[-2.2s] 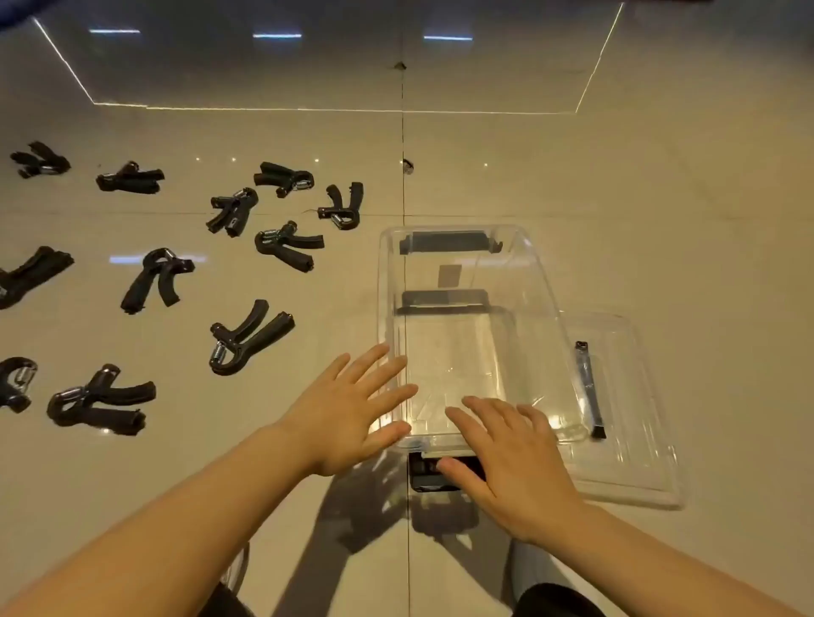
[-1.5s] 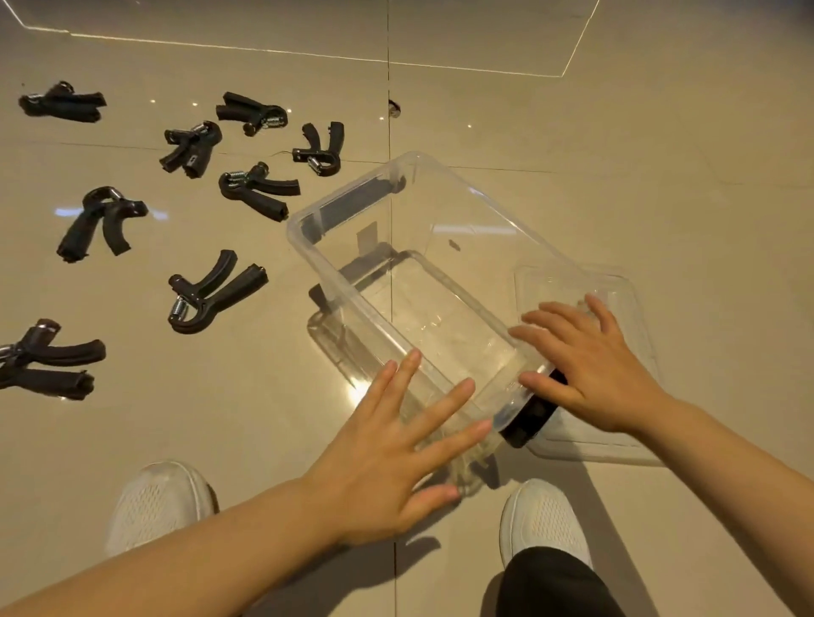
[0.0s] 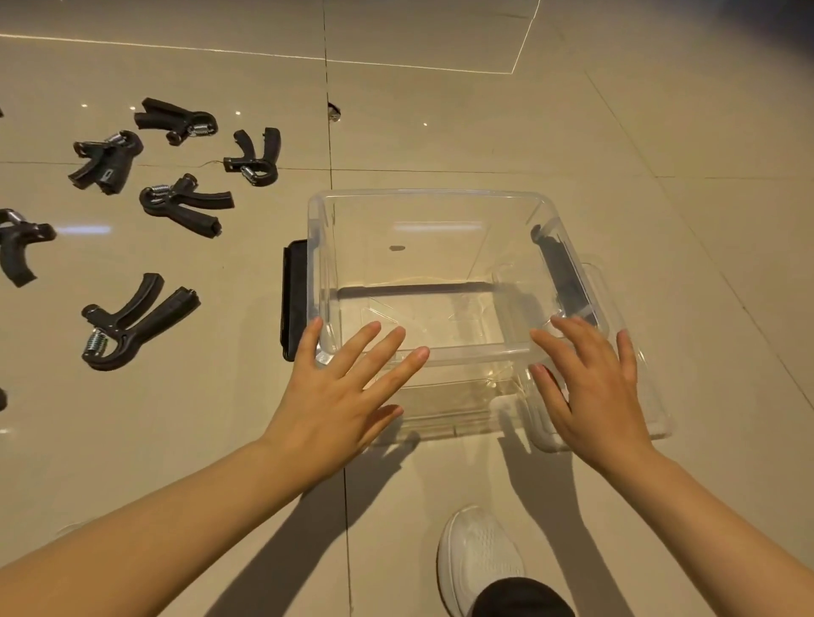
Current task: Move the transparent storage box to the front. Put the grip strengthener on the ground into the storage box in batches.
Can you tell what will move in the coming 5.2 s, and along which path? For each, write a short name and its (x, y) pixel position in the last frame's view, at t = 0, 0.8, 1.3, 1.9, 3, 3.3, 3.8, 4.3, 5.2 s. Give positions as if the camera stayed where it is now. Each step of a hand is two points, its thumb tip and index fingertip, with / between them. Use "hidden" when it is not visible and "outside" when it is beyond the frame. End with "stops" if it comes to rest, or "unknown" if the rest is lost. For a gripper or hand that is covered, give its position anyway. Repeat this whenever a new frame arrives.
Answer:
black grip strengthener: (137, 324) (137, 324) (137, 324) (129, 319) (176, 363) (155, 370) (110, 354) (284, 172) (503, 311)
black grip strengthener: outside outside outside outside (82, 419) (82, 421) (64, 400) (183, 181) (362, 257)
left hand: (396, 402)/(411, 346) (36, 460)/(41, 423) outside outside (133, 464)/(129, 429) (140, 453)/(128, 433) (109, 411)/(102, 409) (227, 242)/(230, 202) (389, 311)/(381, 314)
right hand: (539, 362)/(533, 335) (183, 403)/(155, 338) (22, 419)/outside (163, 348)/(138, 306) (216, 392)/(182, 357) (209, 400)/(164, 362) (153, 356)/(140, 343) (368, 125)/(353, 116) (508, 298)/(510, 296)

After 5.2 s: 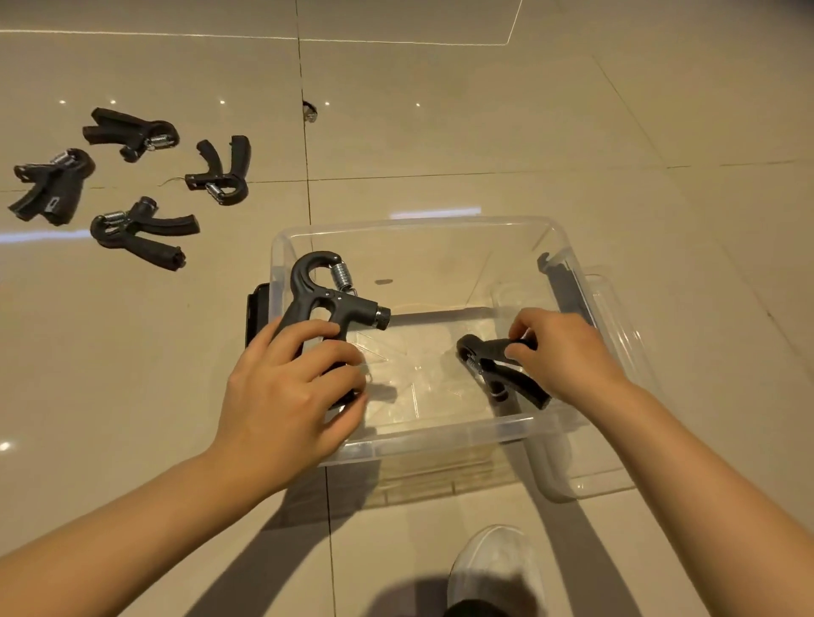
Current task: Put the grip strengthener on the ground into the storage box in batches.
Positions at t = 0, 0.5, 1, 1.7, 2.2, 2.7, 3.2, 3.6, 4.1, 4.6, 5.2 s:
black grip strengthener: (502, 366) (447, 365) (443, 354) (471, 344) (476, 349) (479, 365) (439, 365) stops
black grip strengthener: (331, 315) (334, 313) (334, 313) (335, 312) (339, 308) (333, 306) (324, 301) (401, 341) (409, 364) (407, 363) (419, 360)
left hand: (364, 385)/(357, 386) (365, 385)/(358, 384) (368, 385)/(360, 387) (369, 383)/(361, 385) (373, 381)/(365, 381) (372, 380)/(364, 378) (373, 372)/(364, 367) (338, 332)/(339, 281) (338, 348)/(351, 307) (336, 347)/(354, 312) (335, 346)/(349, 317)
right hand: (509, 343)/(511, 339) (491, 371)/(491, 357) (472, 388)/(439, 397) (469, 388)/(451, 374) (472, 363)/(444, 319) (482, 377)/(446, 341) (387, 313)/(366, 281) (436, 322)/(432, 313) (436, 372)/(435, 358) (417, 421)/(386, 372) (424, 414)/(394, 366)

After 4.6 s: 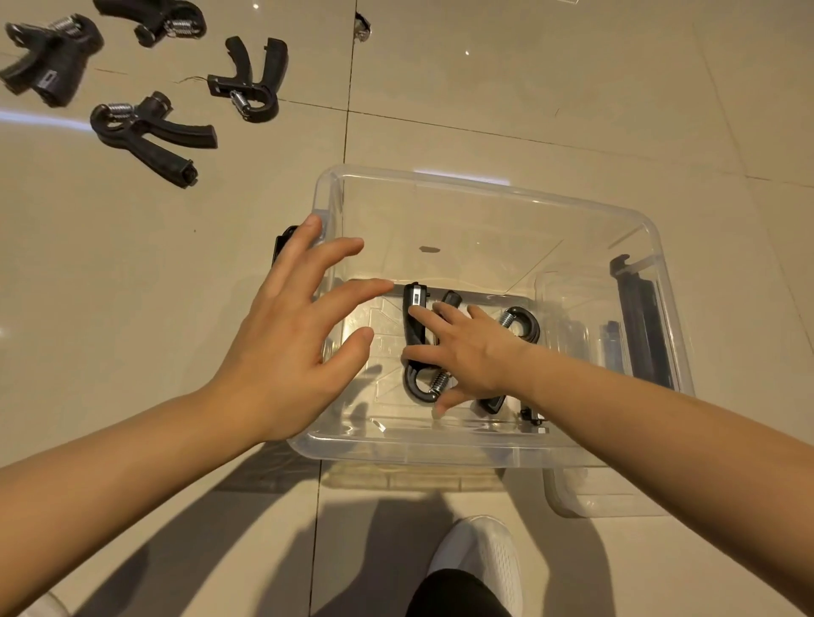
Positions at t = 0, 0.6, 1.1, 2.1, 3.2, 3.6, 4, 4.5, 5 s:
black grip strengthener: (515, 363) (515, 363) (514, 364) (518, 370) (515, 379) (515, 379) hidden hidden hidden
black grip strengthener: (430, 343) (444, 343) (452, 347) (452, 347) (452, 347) (452, 347) hidden hidden hidden
left hand: (369, 322)/(394, 281) (367, 320)/(386, 286) (363, 317)/(387, 292) (368, 322)/(380, 298) (375, 330)/(388, 302) (340, 296)/(365, 275) outside/(28, 480) unknown
right hand: (429, 408)/(402, 347) (438, 401)/(413, 343) (511, 346)/(498, 319) (501, 378)/(502, 324) (461, 308)/(456, 267) (445, 302)/(449, 238) (169, 487)/(147, 320) unknown

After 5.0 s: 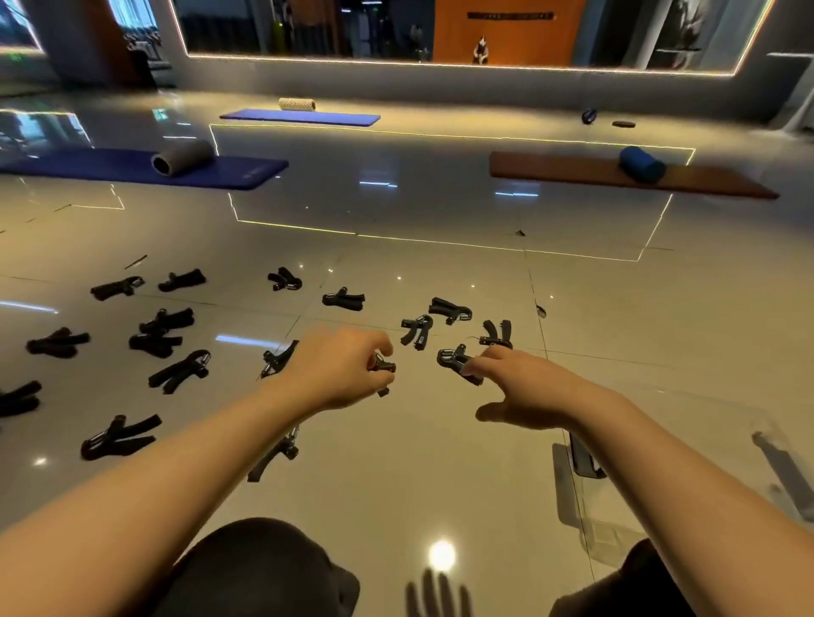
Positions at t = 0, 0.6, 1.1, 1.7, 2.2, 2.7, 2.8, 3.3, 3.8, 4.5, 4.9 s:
black grip strengthener: (275, 453) (275, 453) (275, 453) (272, 446) (285, 447) (286, 445) (286, 442) (285, 424) (274, 425) (283, 421) (282, 425)
black grip strengthener: (382, 371) (382, 371) (382, 371) (375, 380) (369, 419) (362, 419) (359, 415) (356, 399) (379, 404) (381, 404) (376, 396)
left hand: (398, 367)/(395, 344) (177, 413)/(182, 392) (263, 446)/(268, 414) (271, 463)/(279, 435) (288, 478)/(286, 451) (293, 466)/(294, 447) (294, 460)/(294, 450) (285, 443)/(289, 426) (272, 435)/(275, 423) (286, 439)/(290, 425) (295, 411)/(289, 409)
right hand: (472, 409)/(454, 362) (320, 393)/(296, 372) (357, 431)/(332, 420) (367, 423)/(356, 394) (367, 461)/(362, 446) (365, 450)/(359, 433) (359, 447)/(353, 425) (351, 410)/(347, 385) (382, 406)/(377, 389) (385, 408)/(381, 384) (370, 383)/(364, 374)

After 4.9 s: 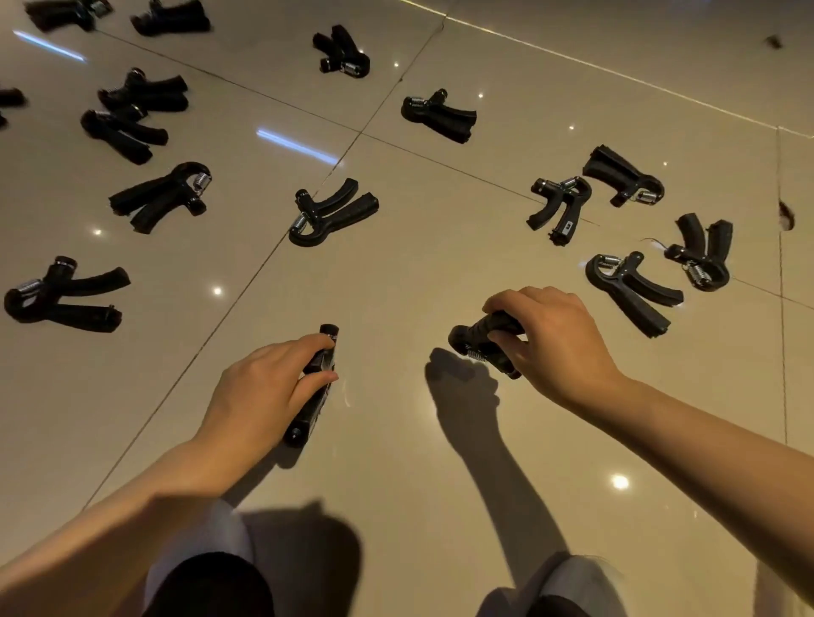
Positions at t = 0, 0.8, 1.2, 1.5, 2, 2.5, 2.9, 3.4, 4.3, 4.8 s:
black grip strengthener: (313, 385) hidden hidden hidden hidden outside outside outside outside outside
black grip strengthener: (490, 341) hidden hidden hidden hidden outside outside outside outside outside

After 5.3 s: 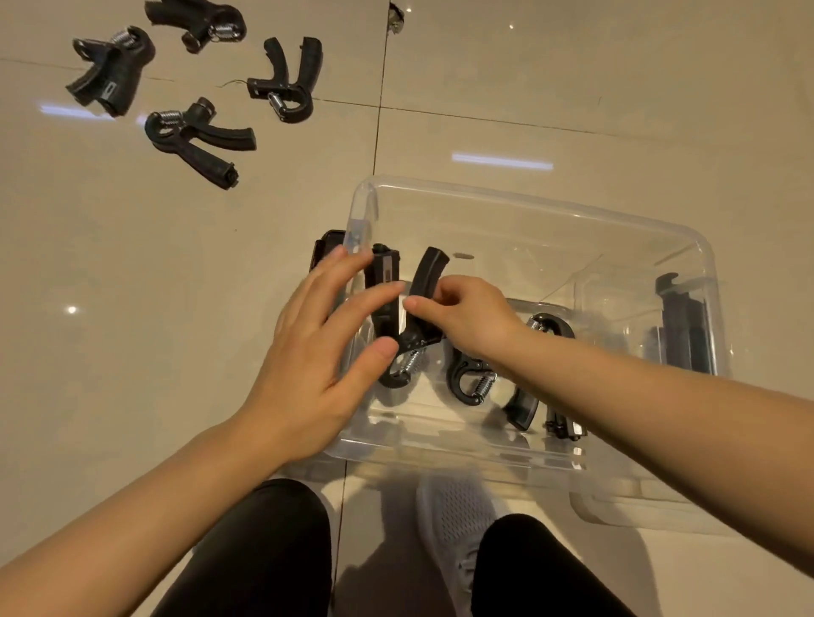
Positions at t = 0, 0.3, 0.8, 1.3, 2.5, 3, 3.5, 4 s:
black grip strengthener: (473, 369) (473, 369) (473, 369) (473, 369) (473, 369) (473, 369) (473, 369) (483, 351)
black grip strengthener: (407, 312) (422, 306) (422, 355) (415, 351) (422, 353) stops
left hand: (390, 328)/(400, 273) (383, 325)/(396, 270) (377, 315)/(393, 271) (377, 316)/(391, 271) (441, 375)/(431, 346) (432, 375)/(427, 341) stops
right hand: (400, 298)/(431, 316) (422, 300)/(432, 286) (431, 333)/(412, 329) (424, 386)/(393, 363) (528, 349)/(527, 324) (523, 353)/(520, 329) (514, 355)/(519, 330) (462, 411)/(461, 315)

